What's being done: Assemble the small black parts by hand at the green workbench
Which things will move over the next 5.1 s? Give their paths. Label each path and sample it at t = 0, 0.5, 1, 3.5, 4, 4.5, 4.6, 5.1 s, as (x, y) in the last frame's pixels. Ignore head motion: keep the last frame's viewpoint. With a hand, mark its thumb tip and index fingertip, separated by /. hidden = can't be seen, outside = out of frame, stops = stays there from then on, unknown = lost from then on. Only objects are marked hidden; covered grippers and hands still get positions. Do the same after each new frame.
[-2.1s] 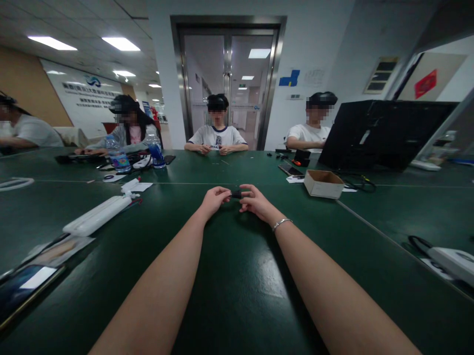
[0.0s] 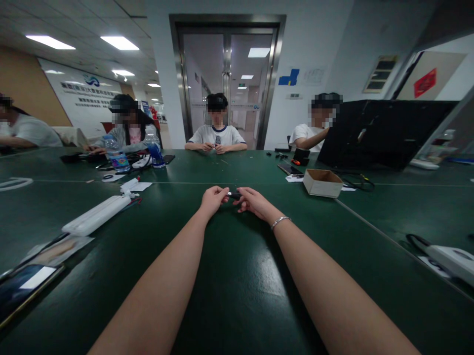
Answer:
left hand: (230, 187)/(225, 194) (228, 187)/(226, 193) (230, 187)/(225, 193) (228, 199)/(224, 203) (235, 198)/(230, 200) (235, 197)/(230, 200) (234, 196)/(230, 200) (223, 188)/(225, 191)

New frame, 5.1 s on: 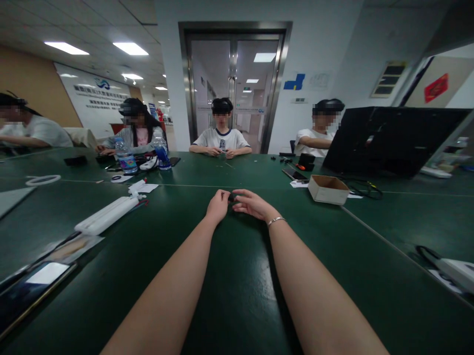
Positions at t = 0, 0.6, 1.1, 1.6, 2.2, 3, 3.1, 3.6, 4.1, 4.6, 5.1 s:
right hand: (233, 199)/(233, 195) (241, 196)/(245, 191) (241, 197)/(244, 191) (242, 199)/(244, 193) (241, 200)/(244, 193) (240, 193)/(244, 195) stops

